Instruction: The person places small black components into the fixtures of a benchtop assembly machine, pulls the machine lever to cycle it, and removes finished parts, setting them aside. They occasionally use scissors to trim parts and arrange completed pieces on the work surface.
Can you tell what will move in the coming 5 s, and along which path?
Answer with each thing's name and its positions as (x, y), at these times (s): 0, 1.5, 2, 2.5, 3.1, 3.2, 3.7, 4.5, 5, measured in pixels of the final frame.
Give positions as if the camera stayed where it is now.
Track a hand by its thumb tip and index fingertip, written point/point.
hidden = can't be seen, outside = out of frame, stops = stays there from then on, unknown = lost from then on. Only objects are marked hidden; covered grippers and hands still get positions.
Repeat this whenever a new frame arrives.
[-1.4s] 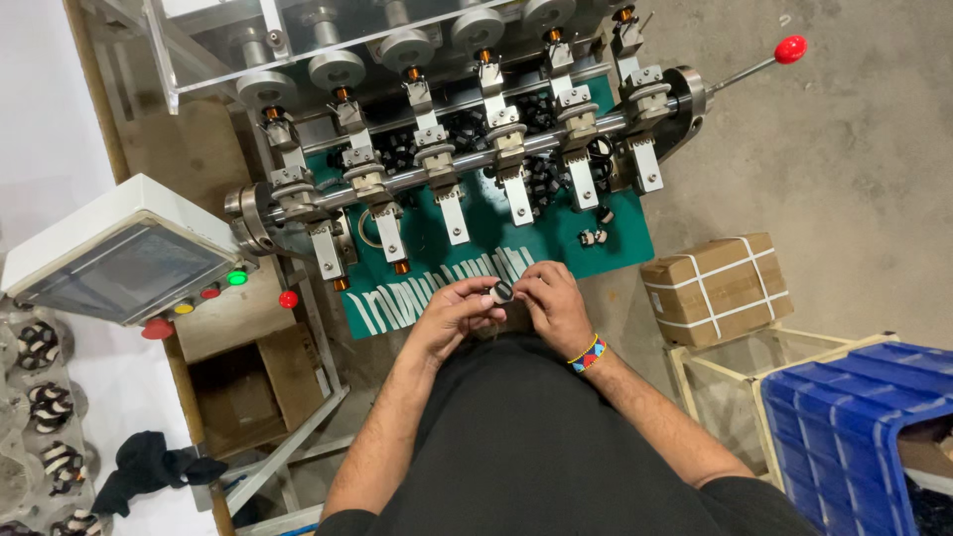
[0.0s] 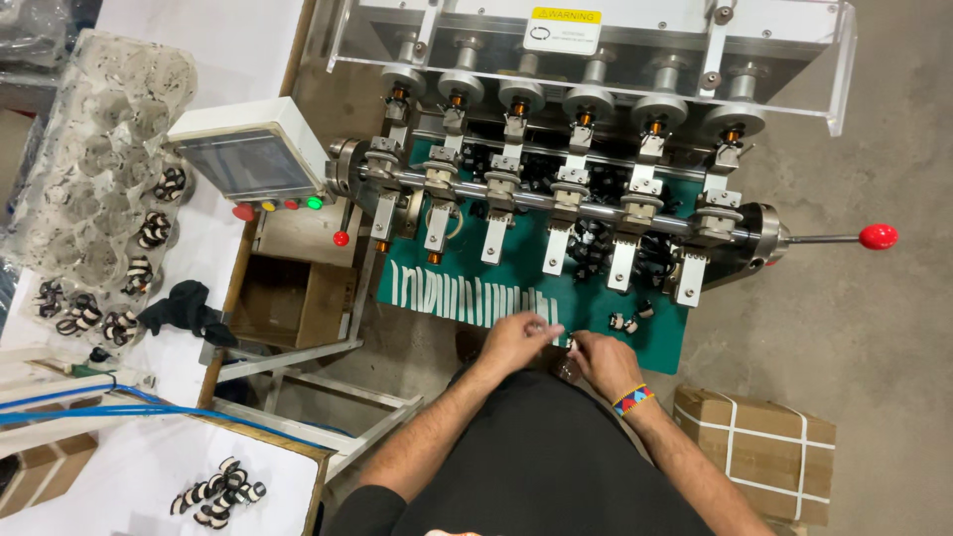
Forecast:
copper-wound black bobbin: (572, 344) (600, 317) stops
copper-wound black bobbin: (433, 258) (457, 305) (509, 319) (519, 310) (486, 320) (488, 315) (477, 311) (530, 325) (574, 350)
white tape strip: hidden hidden hidden hidden hidden hidden (499, 331) (526, 326) (579, 354)
left hand: (555, 325)/(542, 327) (455, 318)/(464, 297) (506, 332)/(514, 312) (519, 322)/(516, 301) (488, 334)/(487, 309) (489, 330)/(491, 300) (489, 326)/(499, 305) (518, 317)/(535, 321) (573, 361)/(583, 330)
right hand: (573, 352)/(579, 341) (487, 304)/(475, 334) (524, 321)/(527, 324) (530, 353)/(523, 347) (519, 340)/(521, 335) (502, 346)/(506, 331) (498, 358)/(497, 360) (544, 328)/(548, 315) (586, 344)/(586, 343)

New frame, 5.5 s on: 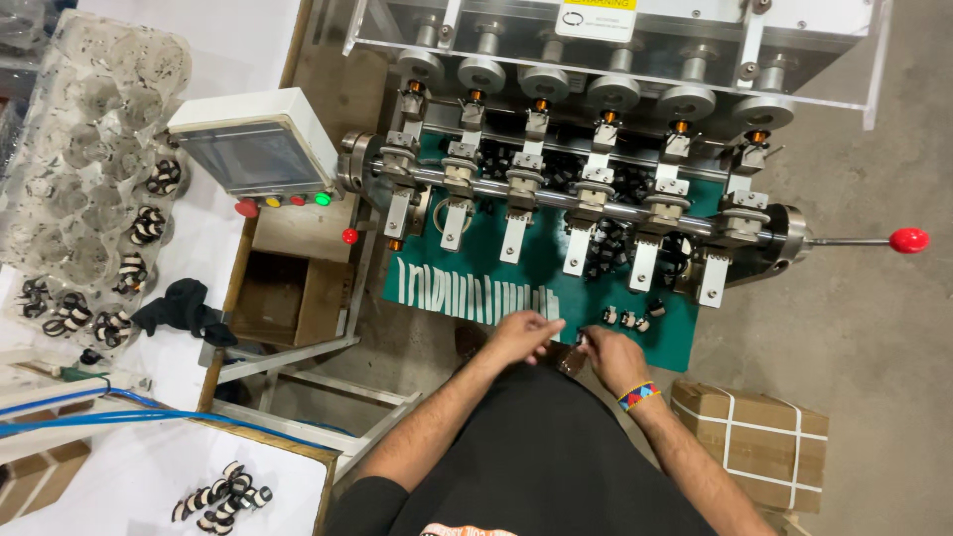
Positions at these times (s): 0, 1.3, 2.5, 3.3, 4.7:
copper-wound black bobbin: (582, 341) (600, 312) stops
copper-wound black bobbin: (396, 244) (396, 244) (512, 297) (530, 309) (491, 309)
left hand: (558, 320)/(546, 328) (367, 247)/(366, 244) (507, 309)/(514, 285) (530, 319)/(526, 296) (491, 324)/(501, 302)
right hand: (583, 344)/(586, 333) (451, 327)/(457, 318) (525, 332)/(514, 341) (543, 345)/(535, 343) (512, 345)/(516, 341)

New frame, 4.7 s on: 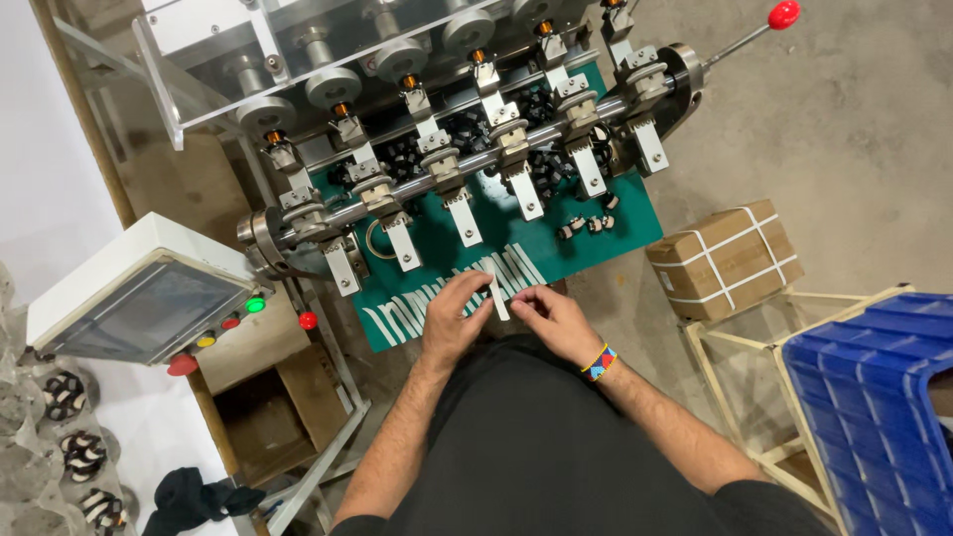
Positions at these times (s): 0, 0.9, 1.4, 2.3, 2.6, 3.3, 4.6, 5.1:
copper-wound black bobbin: (482, 290) (497, 278) (542, 267) (522, 280) (519, 306) (524, 284) (600, 234) (602, 234)
white tape strip: (499, 301) (508, 284) (533, 273) (513, 279) (510, 308) (517, 287) hidden hidden
left hand: (491, 302)/(487, 278) (501, 289)/(493, 266) (525, 278)/(526, 261) (512, 297)/(496, 251) (506, 319)/(500, 271) (490, 297)/(491, 295) (544, 264)/(526, 235) (561, 199)/(550, 158)
right hand: (517, 309)/(516, 303) (525, 296)/(525, 303) (553, 263)/(554, 259) (533, 294)/(520, 272) (520, 323)/(513, 300) (521, 292)/(517, 277) (587, 247)/(600, 219) (642, 332)/(648, 325)

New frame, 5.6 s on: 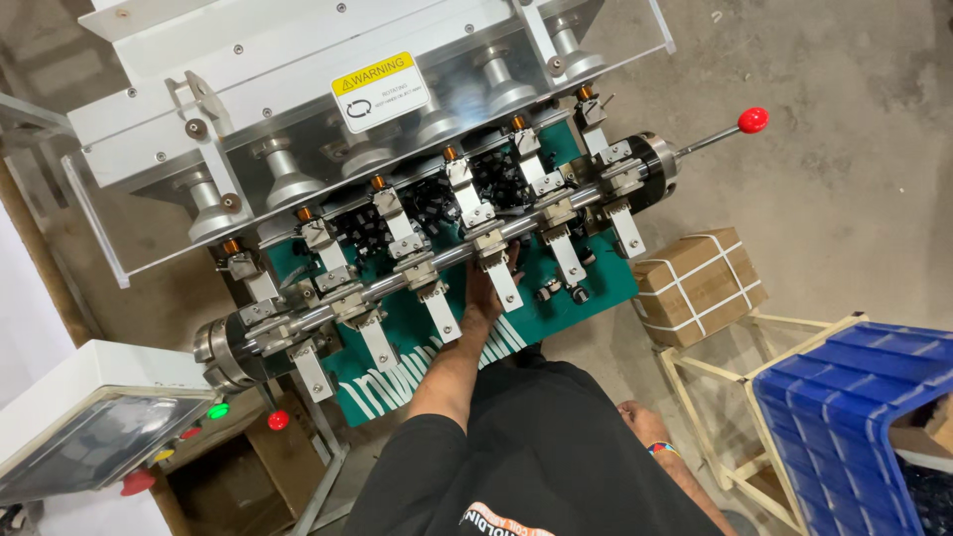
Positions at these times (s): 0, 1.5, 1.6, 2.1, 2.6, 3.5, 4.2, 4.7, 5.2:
bunch of black empty bobbins: hidden (440, 372) (453, 364) (547, 333) (584, 335) (548, 324) (517, 348) (509, 344) (498, 345)
black empty bobbin: hidden hidden hidden (580, 309) (635, 280) (626, 257) stops
black empty bobbin: hidden hidden hidden hidden hidden hidden (573, 299) (568, 280) (571, 283)
left hand: (525, 270)/(519, 234) (427, 345)/(437, 346) (444, 336)/(455, 336) (553, 306)/(562, 309) (591, 310)/(591, 299) (562, 315)/(548, 300) (529, 328)/(527, 321) (529, 340)/(516, 324) (515, 344)/(503, 326)
right hand: (617, 406)/(615, 405) (539, 234)/(546, 236) (526, 247)/(535, 245) (562, 293)/(548, 289) (608, 285)/(597, 277) (574, 320)/(556, 307) (563, 294)/(553, 292) (563, 267)/(549, 270) (520, 326)/(511, 321)

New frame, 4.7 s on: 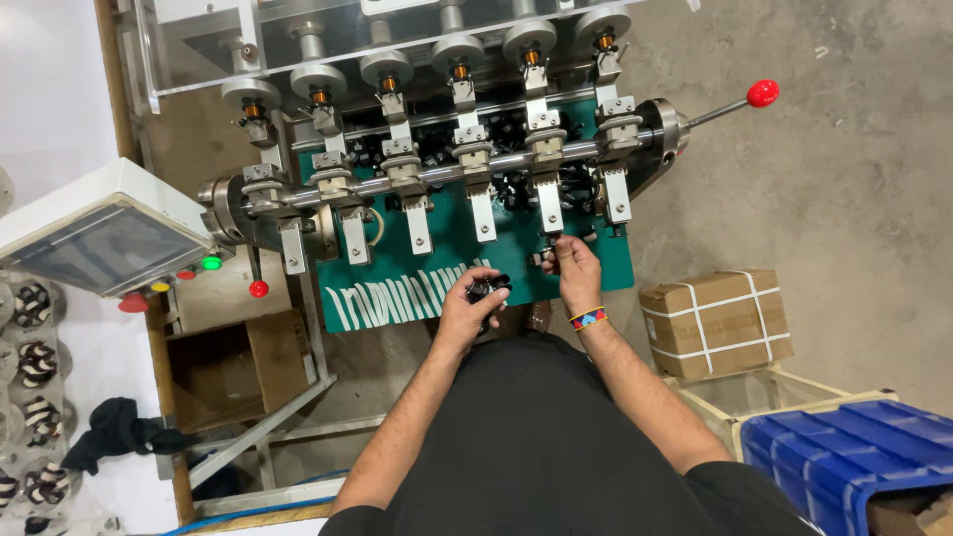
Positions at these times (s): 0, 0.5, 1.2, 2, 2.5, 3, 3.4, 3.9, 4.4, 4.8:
bunch of black empty bobbins: (485, 292) (476, 290) (436, 302) (404, 328) (377, 336) hidden hidden hidden hidden hidden
black empty bobbin: hidden (495, 277) (487, 250) stops
black empty bobbin: hidden hidden (445, 289) (429, 263) stops
black empty bobbin: hidden hidden hidden hidden hidden (339, 315) (329, 307) (304, 280) stops
left hand: (505, 293)/(498, 275) (492, 294)/(486, 275) (453, 301)/(446, 283) (401, 302)/(417, 290) (366, 298)/(384, 299) (372, 317)/(375, 302) (365, 315)/(352, 297) (344, 322)/(351, 315) (362, 320)/(370, 322) (380, 272)/(394, 273)
right hand: (561, 235)/(549, 238) (504, 281)/(499, 277) (482, 281)/(472, 281) (445, 272)/(439, 269) (403, 283)/(401, 280) (402, 273)/(404, 273) (381, 297)/(376, 296) (340, 282)/(340, 282) (351, 309)/(357, 298) (472, 336)/(479, 328)

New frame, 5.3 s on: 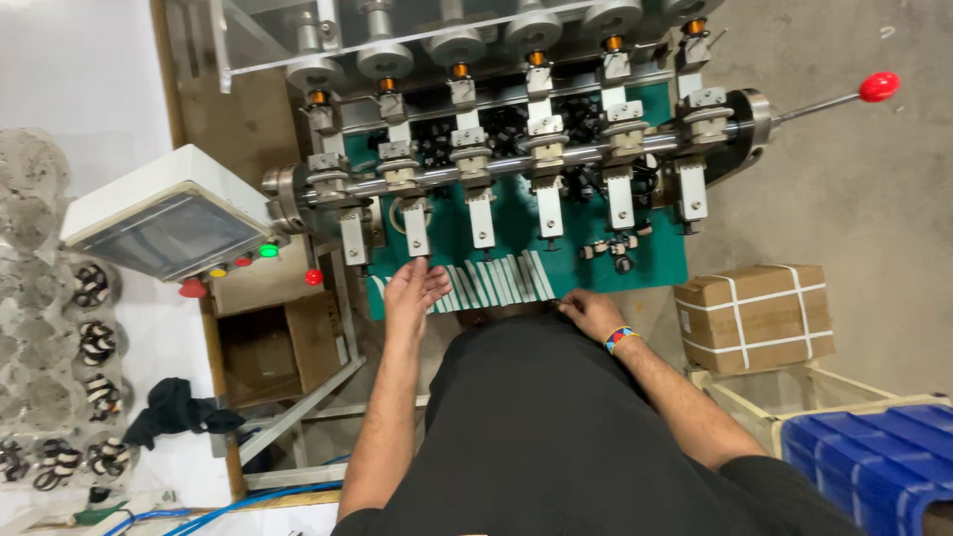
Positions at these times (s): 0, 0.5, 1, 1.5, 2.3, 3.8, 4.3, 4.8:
black cloth: (176, 412) (176, 412) (176, 412) (176, 412) (176, 412) (176, 412) (165, 410) (358, 335)
bunch of white-taped coils: (614, 247) (610, 242) (638, 244) (627, 245) (588, 232) outside hidden hidden
left hand: (417, 261)/(429, 262) (475, 337)/(466, 342) (479, 399)/(481, 409) (477, 375)/(474, 387) (472, 387)/(472, 400) (398, 482)/(398, 471) (169, 396)/(144, 422) (359, 366)/(344, 356)
right hand: (558, 304)/(563, 300) (574, 271)/(573, 241) (610, 261)/(610, 227) (621, 271)/(609, 242) (572, 250)/(575, 237) outside (523, 359)/(533, 337) (449, 348)/(449, 325)

